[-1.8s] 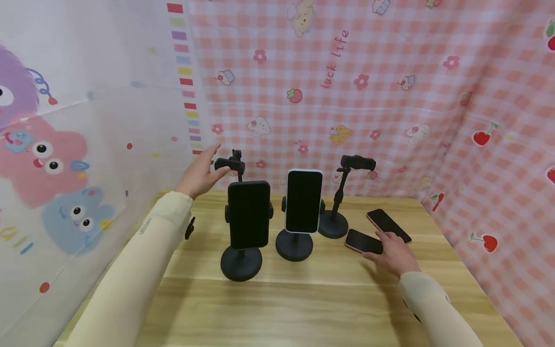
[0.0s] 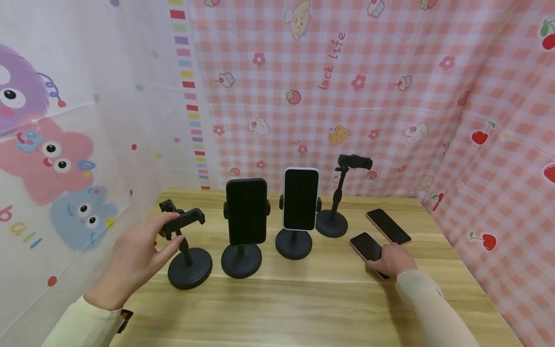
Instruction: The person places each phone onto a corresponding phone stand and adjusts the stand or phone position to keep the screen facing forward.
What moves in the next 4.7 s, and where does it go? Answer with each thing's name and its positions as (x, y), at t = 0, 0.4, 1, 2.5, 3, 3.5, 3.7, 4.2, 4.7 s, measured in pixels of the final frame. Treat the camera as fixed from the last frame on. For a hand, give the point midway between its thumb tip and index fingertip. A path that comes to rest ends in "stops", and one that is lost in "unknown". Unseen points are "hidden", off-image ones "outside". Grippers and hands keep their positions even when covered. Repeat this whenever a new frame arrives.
black phone stand: (184, 247) (184, 246) (182, 246) (174, 268) stops
pink-edged smartphone: (371, 253) (314, 279) (212, 268) (183, 220) (182, 219) (185, 216) (187, 217) (185, 214) (178, 210)
left hand: (183, 225) (182, 228) (179, 232) (169, 223) (173, 227) (172, 217) (178, 223) (175, 222) (175, 217)
right hand: (369, 257) (311, 276) (213, 266) (189, 223) (190, 223) (192, 220) (191, 220) (183, 225) (180, 220)

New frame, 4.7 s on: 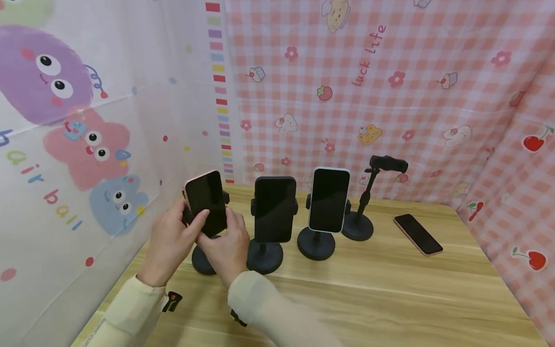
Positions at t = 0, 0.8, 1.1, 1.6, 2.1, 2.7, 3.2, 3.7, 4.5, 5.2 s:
black phone stand: (200, 257) (210, 239) stops
black phone stand: (365, 199) (365, 199) (365, 199) (365, 199) (365, 199) (365, 199) (365, 199) (368, 214) (372, 244) (364, 255)
left hand: (205, 211) (206, 203) (208, 208) (201, 219) (230, 279) (324, 284) (340, 275) (336, 279) (315, 285) (306, 281)
right hand: (209, 214) (214, 218) (223, 237) (257, 265) (328, 250) (406, 240) (403, 223) unknown

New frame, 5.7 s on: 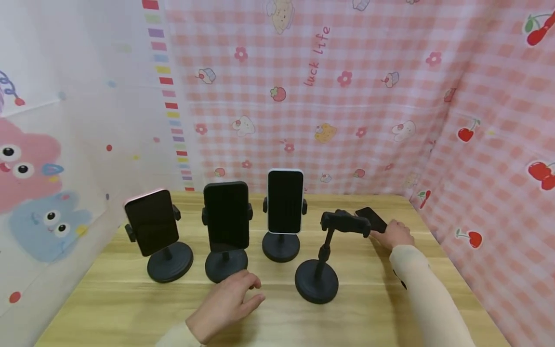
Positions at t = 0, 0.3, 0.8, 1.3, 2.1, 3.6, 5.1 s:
black phone stand: (324, 253) (324, 253) (324, 253) (324, 253) (324, 262) (319, 264) (314, 262)
pink-edged smartphone: (376, 222) (373, 222) (389, 242) (398, 238) (351, 234) (354, 217) (343, 212)
left hand: (262, 288) (258, 289) (273, 288) (302, 269) (333, 221) (332, 213) (320, 209)
right hand: (373, 225) (372, 232) (382, 246) (386, 242) (338, 243) (349, 222) (339, 216)

